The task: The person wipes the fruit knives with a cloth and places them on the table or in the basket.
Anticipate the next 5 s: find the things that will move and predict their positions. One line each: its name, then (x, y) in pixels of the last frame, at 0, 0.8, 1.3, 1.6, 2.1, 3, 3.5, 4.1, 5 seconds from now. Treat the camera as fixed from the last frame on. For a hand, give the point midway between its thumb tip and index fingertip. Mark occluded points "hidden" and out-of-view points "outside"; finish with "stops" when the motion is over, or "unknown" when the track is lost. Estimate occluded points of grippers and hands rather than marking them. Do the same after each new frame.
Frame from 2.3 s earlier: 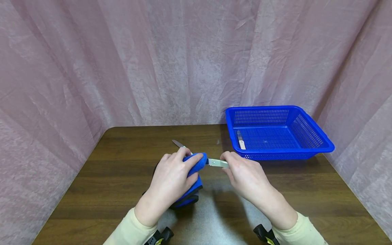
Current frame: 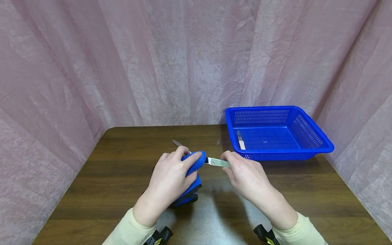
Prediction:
blue cloth: (192, 184) (195, 186) (191, 183) (189, 181) (186, 180) (181, 177) (178, 175) (178, 175) (181, 176)
fruit knife with pale green handle: (211, 161) (212, 162) (212, 160) (212, 160) (212, 158) (213, 157) (214, 154) (221, 147) (243, 136)
left hand: (196, 161) (200, 164) (195, 161) (193, 158) (189, 156) (184, 153) (182, 151) (181, 151) (185, 153)
right hand: (220, 165) (220, 166) (220, 164) (221, 163) (221, 162) (222, 161) (223, 159) (231, 152) (252, 140)

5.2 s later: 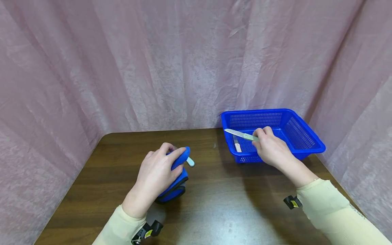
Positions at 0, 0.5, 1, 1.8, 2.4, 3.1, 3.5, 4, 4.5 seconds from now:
fruit knife with pale green handle: (243, 135) (252, 133) (256, 132) (260, 135) (259, 138) (259, 142) stops
right hand: (251, 140) (261, 137) (265, 136) (267, 133) (263, 143) unknown

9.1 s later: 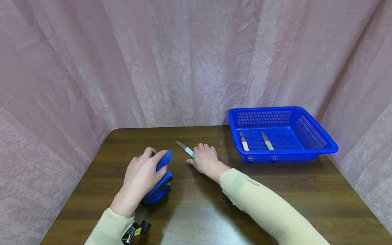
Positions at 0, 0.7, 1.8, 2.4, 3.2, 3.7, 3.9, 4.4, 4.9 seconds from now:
blue cloth: (164, 178) (163, 179) (170, 177) (178, 176) (192, 173) (195, 175) (196, 177) (197, 179) (194, 176)
fruit knife with light blue handle: (188, 150) (187, 150) (195, 152) (203, 153) (211, 150) stops
left hand: (165, 157) (164, 159) (171, 156) (180, 154) (194, 151) (197, 153) (199, 155) (200, 157) (197, 155)
right hand: (191, 158) (193, 154) (207, 156) (215, 158) (218, 154) stops

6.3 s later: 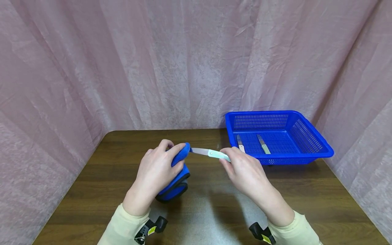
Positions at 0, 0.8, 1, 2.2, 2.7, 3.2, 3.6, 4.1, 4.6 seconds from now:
blue cloth: (179, 175) (186, 177) (190, 179) (191, 181) (188, 179) (184, 177) (182, 176) (179, 174) (177, 173)
left hand: (182, 151) (189, 154) (192, 156) (195, 159) (190, 157) (186, 154) (185, 153) (182, 151) (179, 150)

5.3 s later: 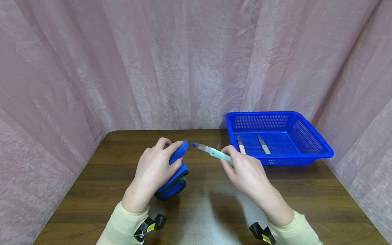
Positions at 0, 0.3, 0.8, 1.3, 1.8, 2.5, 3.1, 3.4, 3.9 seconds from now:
blue cloth: (178, 172) (178, 172) (178, 172) (179, 173) (187, 177) (196, 185) (194, 184) (191, 181) (186, 178)
fruit knife with light blue handle: (212, 151) (212, 152) (212, 152) (211, 154) (210, 157) (211, 160) (208, 159) stops
left hand: (180, 149) (180, 149) (180, 149) (182, 150) (189, 154) (200, 162) (197, 160) (194, 158) (189, 155)
right hand: (220, 157) (220, 158) (219, 158) (218, 158) (217, 160) stops

